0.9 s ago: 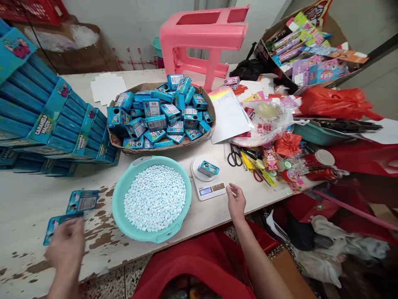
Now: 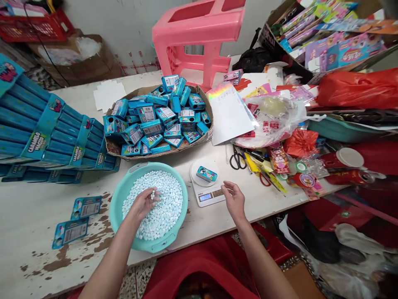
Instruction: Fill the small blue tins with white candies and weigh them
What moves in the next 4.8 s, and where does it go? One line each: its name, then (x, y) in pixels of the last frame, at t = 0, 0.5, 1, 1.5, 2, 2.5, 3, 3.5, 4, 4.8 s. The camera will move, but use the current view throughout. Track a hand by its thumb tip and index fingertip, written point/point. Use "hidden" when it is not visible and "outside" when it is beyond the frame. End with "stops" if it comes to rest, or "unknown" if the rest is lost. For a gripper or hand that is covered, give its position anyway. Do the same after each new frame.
small blue candy tin: (207, 174) (207, 174) (206, 173) (132, 182) (58, 268) (55, 263) stops
small blue candy tin: (187, 118) (187, 118) (187, 118) (191, 124) (196, 120) (203, 183) (202, 194) (170, 207) (163, 206) (163, 201)
left hand: (154, 188)/(156, 189) (201, 171)/(204, 173) (205, 170)/(210, 165) (131, 183)/(126, 176) (60, 261)/(48, 277) (150, 227)/(150, 210) (157, 194)/(157, 188) (130, 200)/(138, 196) (124, 196)/(130, 197) (128, 191)/(133, 195)
right hand: (224, 186)/(224, 183) (239, 193)/(239, 190) (241, 190)/(240, 188) (193, 126)/(193, 115) (184, 123)/(192, 113) (201, 203)/(201, 183) (193, 205)/(201, 194) (155, 223)/(160, 211) (146, 222)/(150, 210) (148, 217)/(151, 205)

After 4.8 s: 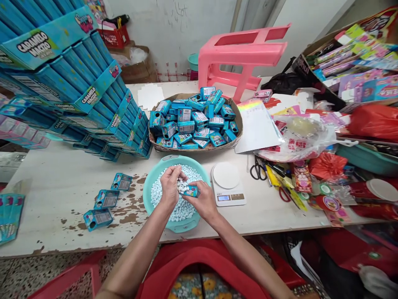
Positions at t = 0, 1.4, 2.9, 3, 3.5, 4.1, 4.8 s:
small blue candy tin: (188, 190) (199, 190) (189, 189) (189, 189) (215, 184) (231, 171) (231, 171)
small blue candy tin: hidden hidden hidden hidden hidden (186, 128) (212, 193)
left hand: (180, 168)/(181, 173) (181, 182)/(180, 186) (179, 164)/(181, 174) (187, 165)/(187, 175) (181, 162)/(180, 160) (189, 133)/(183, 125) (202, 197)/(203, 185)
right hand: (185, 196)/(189, 187) (195, 193)/(200, 184) (188, 192)/(189, 184) (188, 191)/(188, 184) (216, 184)/(219, 177) (238, 173)/(246, 163) (220, 195)/(222, 186)

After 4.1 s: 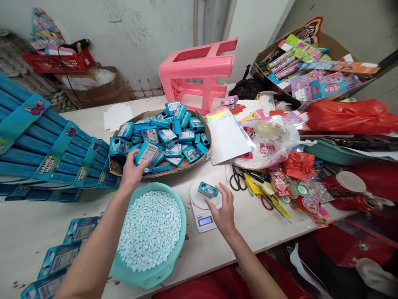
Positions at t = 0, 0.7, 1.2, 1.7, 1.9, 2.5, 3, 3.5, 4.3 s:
small blue candy tin: (147, 154) (176, 236) (182, 277) (164, 245) (154, 245) (151, 244) (150, 242) (150, 240) (155, 242)
left hand: (150, 160)/(143, 152) (163, 245)/(167, 225) (167, 204)/(165, 199) (145, 220)/(147, 222) (127, 223)/(133, 223) (127, 218)/(130, 219) (128, 216)/(132, 220) (126, 215)/(132, 220) (131, 216)/(136, 216)
right hand: (208, 199)/(215, 186) (183, 240)/(189, 222) (185, 267)/(185, 259) (161, 253)/(167, 238) (153, 250)/(155, 238) (148, 249)/(151, 234) (149, 248)/(150, 234) (147, 247)/(150, 232) (153, 252)/(158, 236)

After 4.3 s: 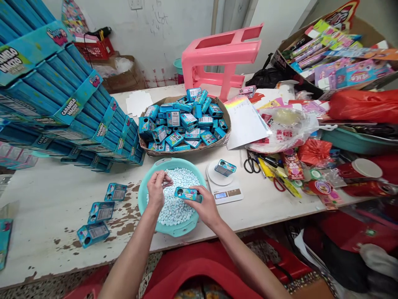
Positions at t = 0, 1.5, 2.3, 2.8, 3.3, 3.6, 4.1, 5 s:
small blue candy tin: (188, 194) (184, 193) (185, 193) (183, 196) (202, 209) (228, 218) (247, 209) (246, 212)
left hand: (167, 174)/(169, 177) (167, 170)/(168, 175) (166, 166)/(168, 176) (168, 169)/(170, 179) (167, 177)/(167, 183) (179, 182)/(178, 184) (227, 159)/(221, 163) (181, 177)/(182, 176)
right hand: (187, 201)/(190, 190) (182, 198)/(183, 188) (182, 196)/(183, 187) (181, 199)/(183, 189) (201, 216)/(206, 203) (228, 224)/(232, 215) (246, 215)/(249, 208) (245, 217)/(249, 211)

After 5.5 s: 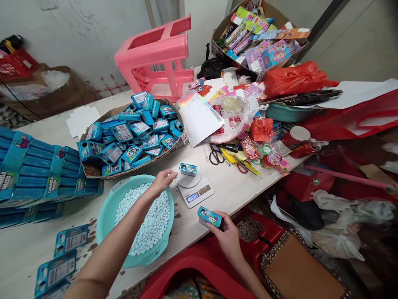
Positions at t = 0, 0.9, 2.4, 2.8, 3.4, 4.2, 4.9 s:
small blue candy tin: (188, 169) (188, 169) (188, 169) (188, 169) (188, 169) (188, 169) (74, 223)
small blue candy tin: (210, 218) (210, 211) (210, 212) (204, 219) (205, 218) (208, 212) (190, 174)
left hand: (178, 172)/(175, 178) (167, 170)/(166, 167) (159, 176)/(157, 176) (144, 207)/(143, 209) (171, 182)/(173, 182) (161, 185)/(161, 182) (77, 223)/(62, 222)
right hand: (208, 223)/(213, 215) (209, 215)/(213, 207) (208, 217)/(212, 209) (202, 224)/(206, 216) (204, 224)/(207, 216) (206, 216)/(210, 209) (187, 177)/(193, 170)

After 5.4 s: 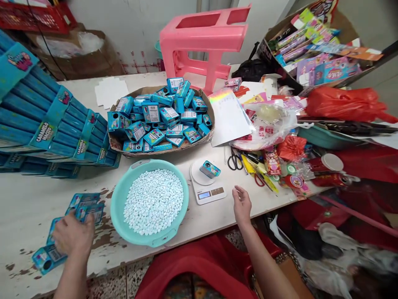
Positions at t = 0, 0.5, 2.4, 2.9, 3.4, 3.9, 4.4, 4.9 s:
small blue candy tin: (136, 131) (136, 131) (135, 130) (166, 211) (182, 210) (165, 207) (161, 205) (164, 201)
left hand: (91, 211)/(74, 210) (178, 188)/(176, 186) (140, 133)/(126, 130) (148, 188)/(150, 180) (166, 190)/(162, 192) (140, 189)/(144, 190) (136, 185)/(139, 190) (141, 181)/(144, 187)
right hand: (235, 190)/(236, 186) (225, 190)/(226, 186) (211, 172)/(216, 164) (164, 224)/(170, 209) (180, 215)/(183, 205) (161, 215)/(162, 204) (158, 215)/(158, 204) (161, 209)/(161, 198)

